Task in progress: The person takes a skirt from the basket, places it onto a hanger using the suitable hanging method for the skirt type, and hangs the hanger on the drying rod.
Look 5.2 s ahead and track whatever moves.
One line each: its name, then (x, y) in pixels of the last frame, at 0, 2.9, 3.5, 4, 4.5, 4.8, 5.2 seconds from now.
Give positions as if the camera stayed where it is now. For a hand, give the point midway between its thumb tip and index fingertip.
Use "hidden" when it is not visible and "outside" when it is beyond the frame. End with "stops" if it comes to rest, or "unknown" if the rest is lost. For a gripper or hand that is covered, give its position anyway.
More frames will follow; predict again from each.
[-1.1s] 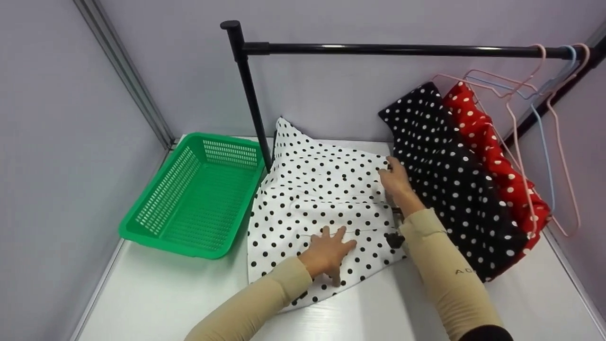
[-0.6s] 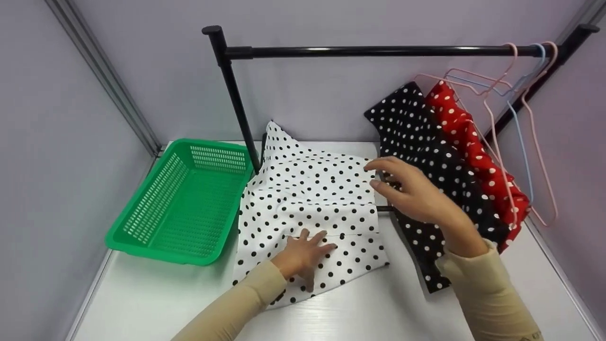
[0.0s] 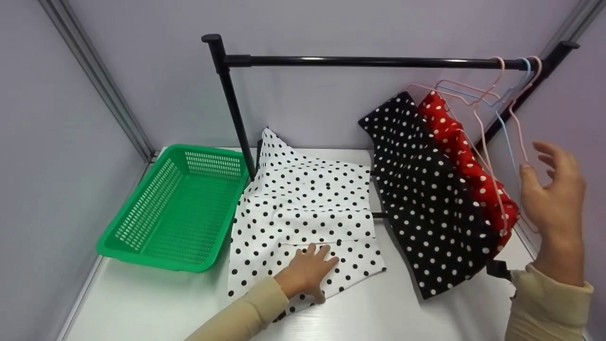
pink wire hanger: (514, 125) (465, 181) (407, 174) (405, 173) (409, 182) (408, 184) (405, 186)
left hand: (332, 278) (334, 272) (336, 274) (357, 264) (350, 240) (341, 226) (336, 216)
right hand: (525, 153) (514, 254) (433, 213) (422, 212) (419, 221) (415, 224) (412, 226)

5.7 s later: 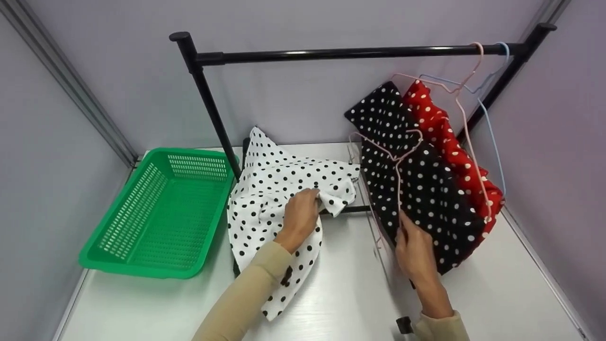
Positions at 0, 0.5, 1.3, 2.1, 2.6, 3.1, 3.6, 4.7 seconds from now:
white skirt with black polka dots: (282, 204) (277, 202) (288, 206) (291, 208) (298, 205) (299, 203) (300, 214) (304, 215)
pink wire hanger: (393, 178) (365, 186) (348, 184) (347, 181) (358, 187) (350, 186) (348, 185) (337, 188)
left hand: (320, 196) (316, 186) (331, 205) (333, 224) (310, 253) (323, 239) (326, 241) (302, 215)
right hand: (399, 217) (371, 219) (354, 224) (353, 224) (361, 226) (349, 225) (348, 225) (333, 227)

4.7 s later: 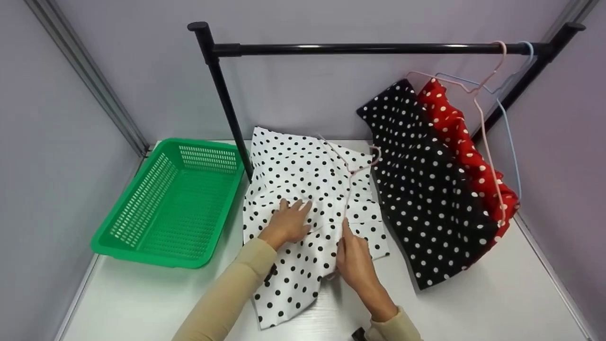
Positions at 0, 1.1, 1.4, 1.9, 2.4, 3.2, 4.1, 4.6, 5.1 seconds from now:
white skirt with black polka dots: (312, 210) (308, 207) (309, 202) (312, 203) (316, 208) (317, 204) (319, 211) (337, 206) (352, 225)
pink wire hanger: (347, 186) (334, 180) (333, 181) (329, 174) (339, 179) (327, 180) (331, 168) (346, 150) (366, 157)
left hand: (311, 210) (308, 255) (323, 233) (310, 263) (312, 220) (334, 210) (316, 206) (320, 189) (265, 119)
right hand: (342, 224) (334, 223) (330, 224) (328, 219) (336, 220) (326, 222) (344, 210) (385, 200) (419, 212)

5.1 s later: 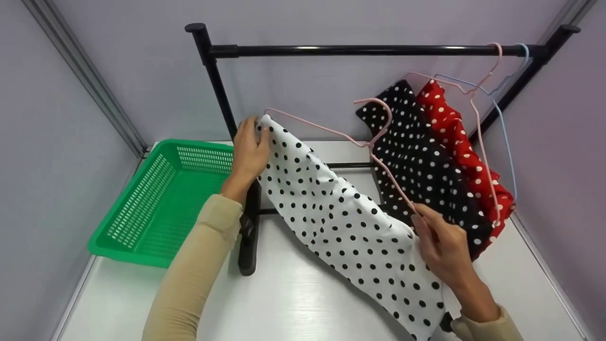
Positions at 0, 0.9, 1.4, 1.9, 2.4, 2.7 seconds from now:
white skirt with black polka dots: (348, 225) (356, 232) (363, 229) (352, 232) (335, 238) hidden
pink wire hanger: (362, 159) (385, 156) (368, 171) (378, 161) (364, 157) hidden
left hand: (264, 122) (268, 141) (266, 145) (265, 133) (245, 145) unknown
right hand: (414, 212) (430, 209) (437, 227) (449, 220) (435, 208) unknown

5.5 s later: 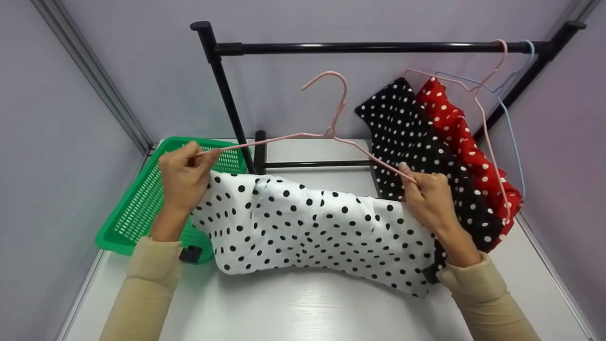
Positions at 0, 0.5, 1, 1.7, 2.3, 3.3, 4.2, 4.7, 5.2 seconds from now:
white skirt with black polka dots: hidden (313, 209) (310, 208) (311, 221) (313, 229) (334, 206) (338, 216) (333, 234) (328, 206)
pink wire hanger: hidden (342, 132) (338, 134) (323, 145) (317, 149) (352, 127) (355, 130) (341, 137) (322, 112)

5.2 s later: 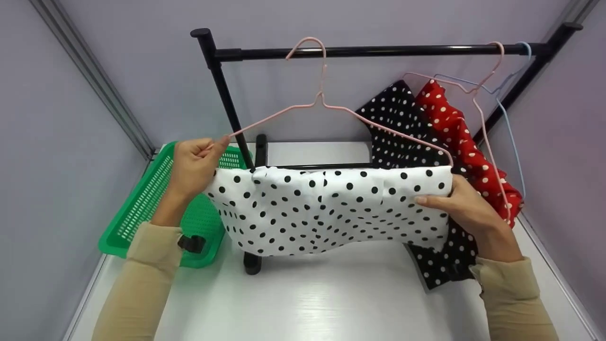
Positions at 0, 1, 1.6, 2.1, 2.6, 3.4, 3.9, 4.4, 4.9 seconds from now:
white skirt with black polka dots: (327, 208) (325, 206) (333, 217) (370, 193) (398, 193) (417, 173) (430, 174) (425, 176) (422, 176)
pink wire hanger: (320, 116) (325, 123) (350, 123) (417, 98) (446, 106) (452, 97) (487, 96) (474, 104) (472, 104)
left hand: (216, 153) (214, 155) (260, 121) (346, 138) (399, 160) (432, 184) (456, 202) (458, 215) (454, 233)
right hand: (415, 189) (421, 175) (446, 200) (477, 225) (480, 234) (471, 188) (498, 184) (485, 193) (485, 191)

